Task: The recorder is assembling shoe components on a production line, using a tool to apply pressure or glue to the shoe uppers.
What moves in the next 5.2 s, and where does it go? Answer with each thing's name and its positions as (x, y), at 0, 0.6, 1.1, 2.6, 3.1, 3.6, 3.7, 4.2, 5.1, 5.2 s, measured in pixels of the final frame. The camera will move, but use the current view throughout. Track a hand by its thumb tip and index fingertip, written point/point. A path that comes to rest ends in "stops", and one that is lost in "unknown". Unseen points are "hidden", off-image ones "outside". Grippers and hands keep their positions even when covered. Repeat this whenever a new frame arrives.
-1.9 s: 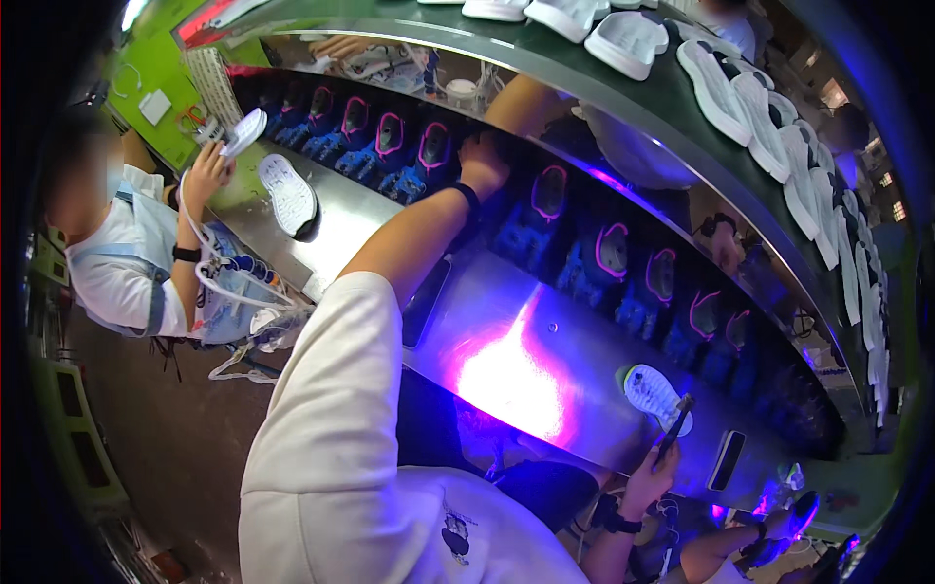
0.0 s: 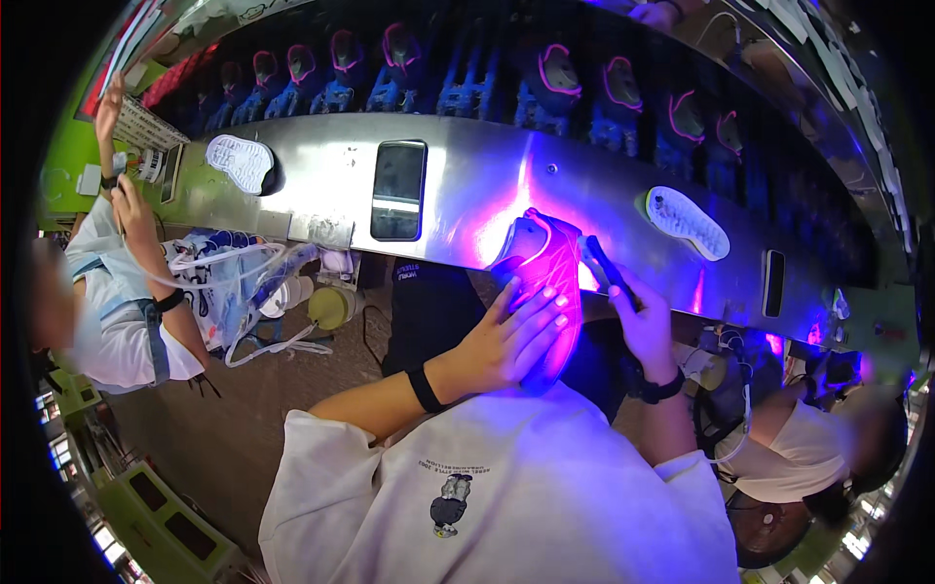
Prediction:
dark shoe upper with pink laces: (544, 292) (552, 299) (556, 289) (633, 225) (638, 275) (624, 303) (621, 300) (603, 281) (619, 298) (619, 298)
black-handled glue brush: (608, 272) (616, 284) (635, 341) (679, 275) (735, 279) (702, 309) (689, 325) (684, 305) (730, 344) (736, 333)
left hand: (534, 351)/(556, 318) (540, 356)/(564, 327) (566, 349)/(595, 299) (600, 245)/(633, 160) (637, 342)/(665, 229) (675, 333)/(669, 269) (674, 319)/(666, 271) (655, 277)/(638, 237) (656, 260)/(654, 273) (650, 258)/(651, 275)
right hand: (614, 290)/(616, 265) (620, 304)/(618, 280) (631, 359)/(628, 331) (673, 295)/(675, 270) (730, 304)/(736, 270) (694, 334)/(700, 306) (684, 345)/(688, 318) (686, 323)/(681, 300) (726, 364)/(734, 334) (735, 354)/(743, 321)

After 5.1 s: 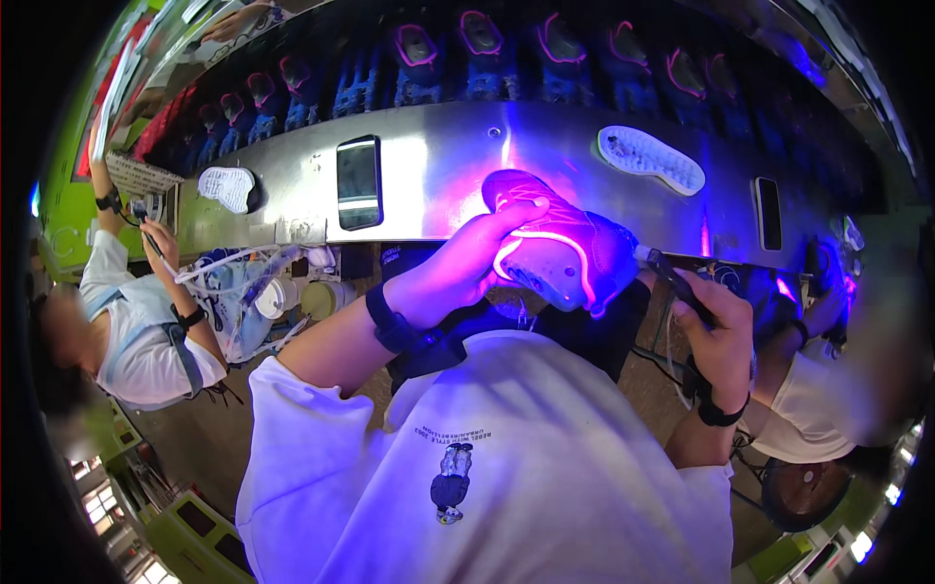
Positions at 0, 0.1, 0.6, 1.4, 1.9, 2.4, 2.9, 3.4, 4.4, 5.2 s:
dark shoe upper with pink laces: (558, 245) (557, 245) (559, 223) (569, 192) (353, 63) (373, 54) stops
dark shoe upper with pink laces: (416, 50) (416, 50) (416, 50) (416, 50) (416, 50) (379, 33) (456, 32) (598, 202) (540, 265) (552, 265)
black-handled glue brush: (676, 285) (677, 271) (651, 215) (632, 232) (696, 231) (678, 204) (696, 230) (697, 224) (605, 216) (612, 252)
left hand: (542, 204)/(561, 215) (534, 203)/(558, 218) (496, 202)/(552, 238) (556, 215)/(576, 146) (359, 37)/(329, 40) (429, 33)/(388, 23) (468, 35)/(450, 22) (567, 229)/(583, 186) (539, 312)/(553, 275) (543, 316)/(563, 279)
right hand: (675, 309)/(679, 272) (681, 297)/(681, 257) (657, 244)/(649, 201) (624, 260)/(631, 226) (687, 260)/(689, 245) (671, 237)/(674, 220) (685, 258)/(692, 237) (686, 249)/(695, 219) (612, 235)/(609, 207) (619, 272)/(614, 245)

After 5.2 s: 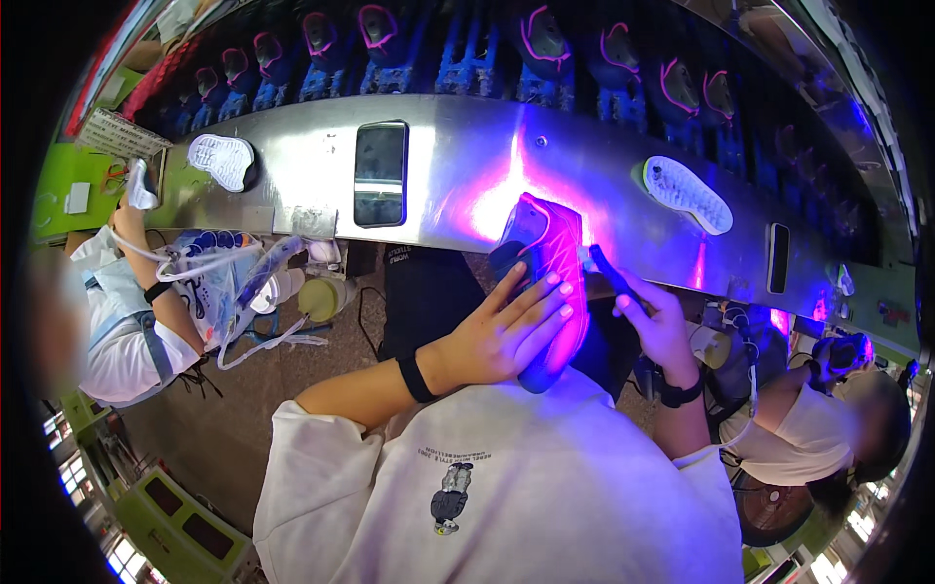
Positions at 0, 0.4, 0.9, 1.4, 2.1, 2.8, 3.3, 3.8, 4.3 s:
dark shoe upper with pink laces: (546, 286) (558, 279) (594, 274) (634, 248) (620, 234) (646, 300) (631, 297) (618, 246) (649, 279)
black-handled glue brush: (614, 279) (635, 331) (649, 352) (705, 324) (711, 240) (708, 299) (693, 281) (696, 332) (743, 321)
left hand: (536, 344)/(563, 307) (559, 338)/(589, 292) (611, 320)/(634, 259) (667, 291)/(669, 210) (595, 287)/(623, 177) (660, 347)/(660, 257) (652, 311)/(640, 261) (639, 253)/(624, 205) (646, 242)/(644, 255)
right hand: (619, 301)/(615, 271) (630, 350)/(628, 314) (641, 375)/(641, 338) (696, 344)/(713, 311) (705, 266)/(707, 231) (702, 326)/(709, 288) (691, 309)/(691, 274) (693, 352)/(691, 320) (740, 341)/(750, 305)

